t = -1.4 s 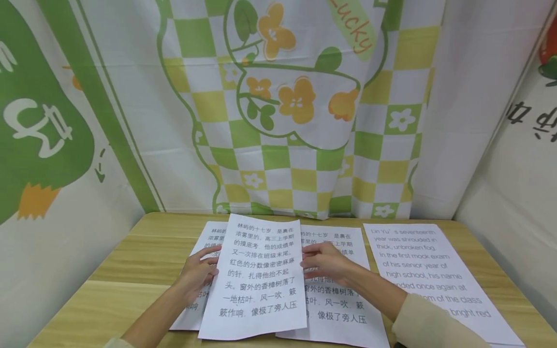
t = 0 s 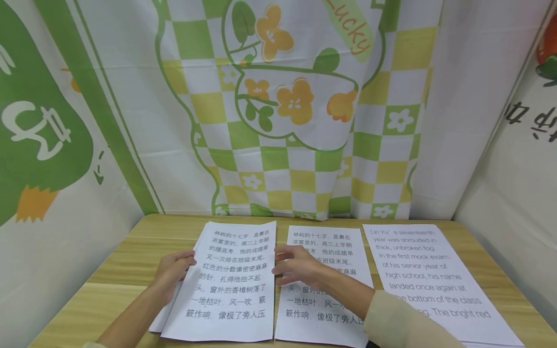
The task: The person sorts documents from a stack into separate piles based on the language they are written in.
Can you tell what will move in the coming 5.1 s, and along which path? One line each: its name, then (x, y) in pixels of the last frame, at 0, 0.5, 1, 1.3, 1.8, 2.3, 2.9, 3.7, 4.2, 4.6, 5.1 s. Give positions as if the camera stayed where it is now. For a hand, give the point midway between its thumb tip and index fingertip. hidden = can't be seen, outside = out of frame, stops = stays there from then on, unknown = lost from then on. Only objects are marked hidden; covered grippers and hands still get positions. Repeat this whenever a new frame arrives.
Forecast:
left hand: (190, 253) (184, 250) (182, 251) (183, 250) (207, 248) (239, 253) (264, 258) (277, 255) stops
right hand: (266, 259) (260, 260) (256, 261) (256, 260) (264, 262) (284, 263) (311, 263) (346, 250) (359, 247) stops

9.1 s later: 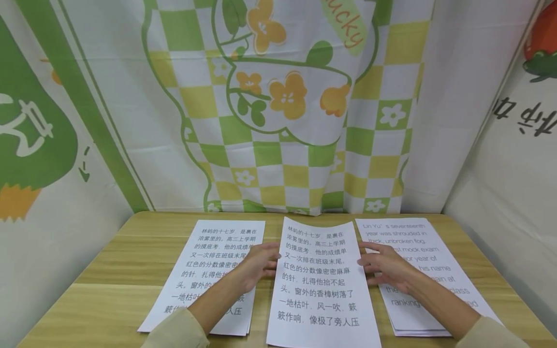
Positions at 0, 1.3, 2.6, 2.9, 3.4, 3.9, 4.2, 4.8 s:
white sheet with Chinese text: (321, 280) (321, 280) (291, 275) (281, 276) (268, 276) (257, 276) (249, 276) (236, 277)
left hand: (274, 248) (273, 251) (242, 248) (234, 247) (223, 249) (213, 249) (206, 250) (193, 249)
right hand: (348, 251) (349, 248) (325, 242) (317, 240) (305, 242) (295, 240) (289, 241) (276, 245)

